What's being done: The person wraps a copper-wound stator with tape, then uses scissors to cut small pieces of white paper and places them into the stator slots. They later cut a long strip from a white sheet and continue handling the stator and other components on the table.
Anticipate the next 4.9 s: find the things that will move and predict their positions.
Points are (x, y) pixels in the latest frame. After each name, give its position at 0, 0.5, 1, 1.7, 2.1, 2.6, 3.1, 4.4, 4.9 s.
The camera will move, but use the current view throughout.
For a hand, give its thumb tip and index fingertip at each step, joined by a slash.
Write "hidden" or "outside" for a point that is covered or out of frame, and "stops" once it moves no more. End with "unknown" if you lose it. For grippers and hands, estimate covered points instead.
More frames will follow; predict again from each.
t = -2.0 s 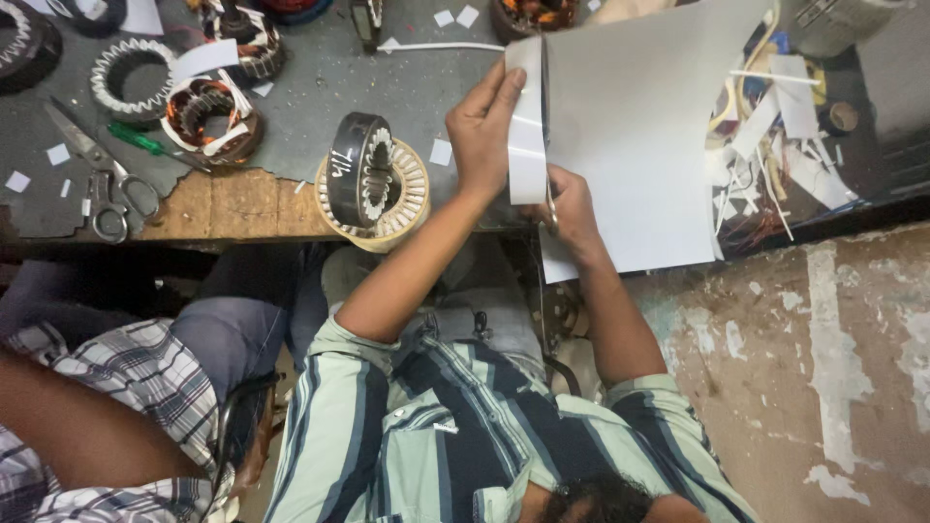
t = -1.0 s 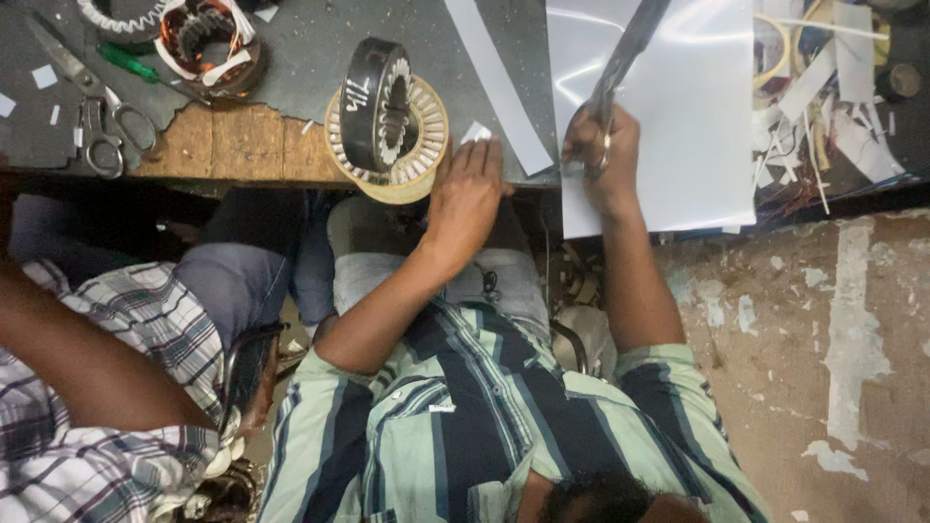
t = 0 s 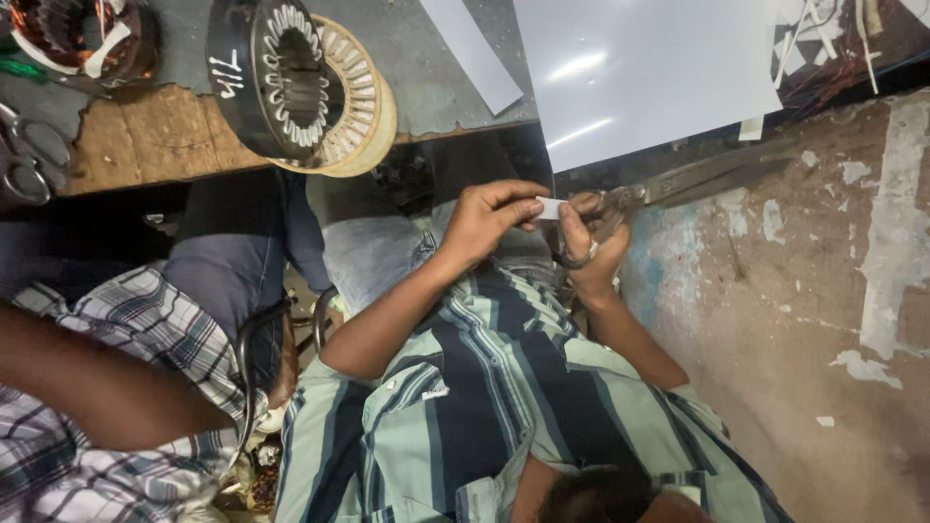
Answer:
large steel scissors: (639, 193) (662, 174) (555, 248) (560, 226) (560, 227) (557, 226) (559, 220) (540, 214) (534, 217)
large white sheet: (647, 51) (640, 69) (641, 102) (636, 113) (639, 120) (635, 121) (637, 118) (592, 116) (581, 116)
small white paper piece: (549, 209) (556, 164) (550, 166) (548, 171) (550, 172) (547, 172) (522, 158) hidden hidden
left hand: (538, 203)/(544, 185) (541, 171)/(544, 161) (537, 173)/(537, 164) (531, 175)/(530, 171) (530, 176)/(529, 173) (529, 178)/(527, 175) (506, 170)/(500, 141) (519, 154)/(520, 141) (513, 154)/(515, 144)
right hand: (567, 206)/(578, 209) (595, 169)/(607, 174) (550, 310)/(560, 302) (540, 280)/(549, 267) (537, 281)/(548, 269) (538, 277)/(547, 268) (541, 273)/(550, 270) (529, 277)/(535, 277) (522, 268)/(530, 265)

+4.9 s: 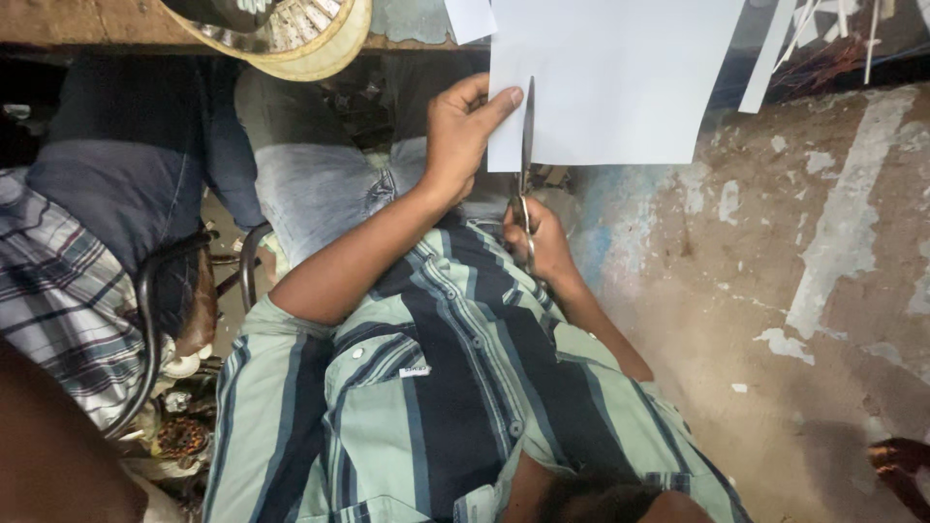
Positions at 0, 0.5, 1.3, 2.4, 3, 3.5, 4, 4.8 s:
large steel scissors: (525, 171) (529, 178) (531, 170) (532, 160) (530, 162) (524, 162) (527, 156) (525, 152)
large white sheet: (610, 58) (618, 41) (623, 47) (611, 59) (610, 52) (604, 44) (606, 35) (609, 29)
long white strip: hidden hidden (520, 105) (512, 106) (511, 108) (507, 92) stops
left hand: (518, 93)/(521, 82) (476, 143)/(507, 130) (510, 95)/(510, 70) (510, 100)/(508, 74) (509, 87)/(502, 58) (501, 72)/(492, 39) (506, 53)/(492, 16) (507, 40)/(493, 3)
right hand: (504, 227)/(512, 225) (509, 232)/(512, 233) (506, 224)/(512, 216) (509, 220)/(518, 215) (504, 225)/(514, 214) (502, 227)/(513, 222) (507, 215)/(516, 213) (493, 211)/(509, 200)

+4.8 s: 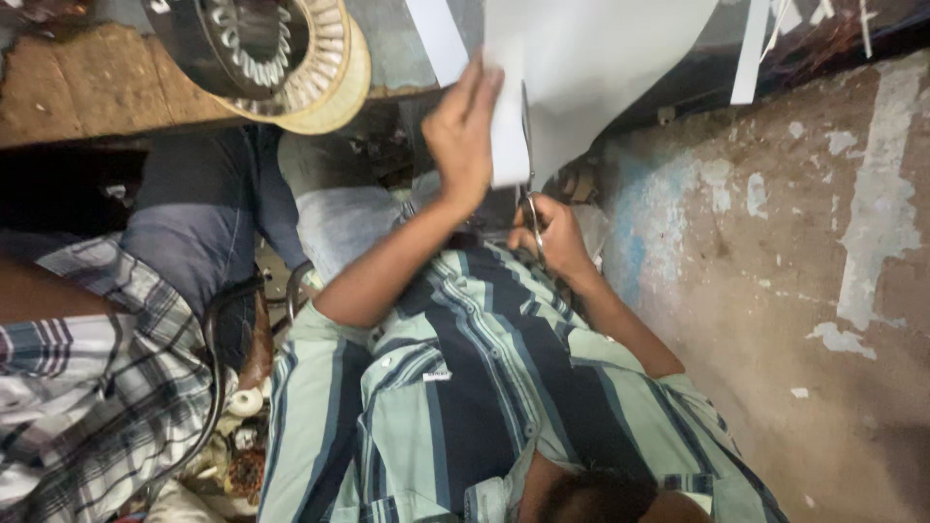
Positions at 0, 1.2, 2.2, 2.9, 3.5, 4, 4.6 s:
large steel scissors: (527, 177) (539, 145) outside outside (683, 27) outside outside
large white sheet: (589, 61) (612, 65) outside outside (517, 117) (677, 128) (770, 89)
long white strip: (509, 128) (514, 120) outside outside stops
left hand: (496, 82)/(481, 52) (510, 79)/(496, 51) outside (523, 143)/(522, 107) (434, 107)/(442, 98) (535, 141)/(564, 101) (572, 160)/(595, 142)
right hand: (502, 235)/(518, 223) (513, 210)/(517, 185) (552, 30)/(546, 29) (605, 29)/(594, 42) (678, 90)/(716, 72) (657, 180)/(652, 136) (657, 192)/(664, 93)

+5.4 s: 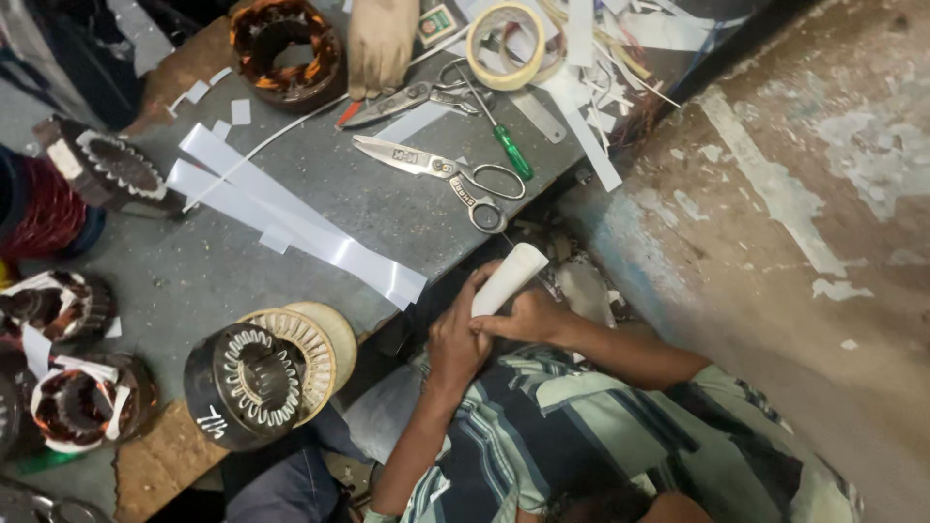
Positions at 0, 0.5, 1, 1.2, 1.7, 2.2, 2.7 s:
large steel scissors: (443, 169) (443, 169) (443, 169) (418, 160) (490, 200) (500, 252) (519, 248)
large white sheet: (509, 280) (792, 35) hidden hidden hidden hidden hidden
long white strip: (294, 230) (294, 230) (294, 230) (294, 230) (386, 217) (479, 296) (505, 276)
left hand: (483, 309)/(471, 268) (492, 323)/(493, 290) (407, 321)/(400, 298) (402, 294)/(372, 271) (453, 318)/(455, 302) (412, 324)/(414, 314) (459, 320)/(446, 277)
right hand: (480, 321)/(477, 285) (845, 17)/(848, 5) (560, 170)/(568, 163) (463, 220)/(456, 210) (505, 242)/(507, 213) (471, 328)/(467, 316) (484, 303)/(489, 291)

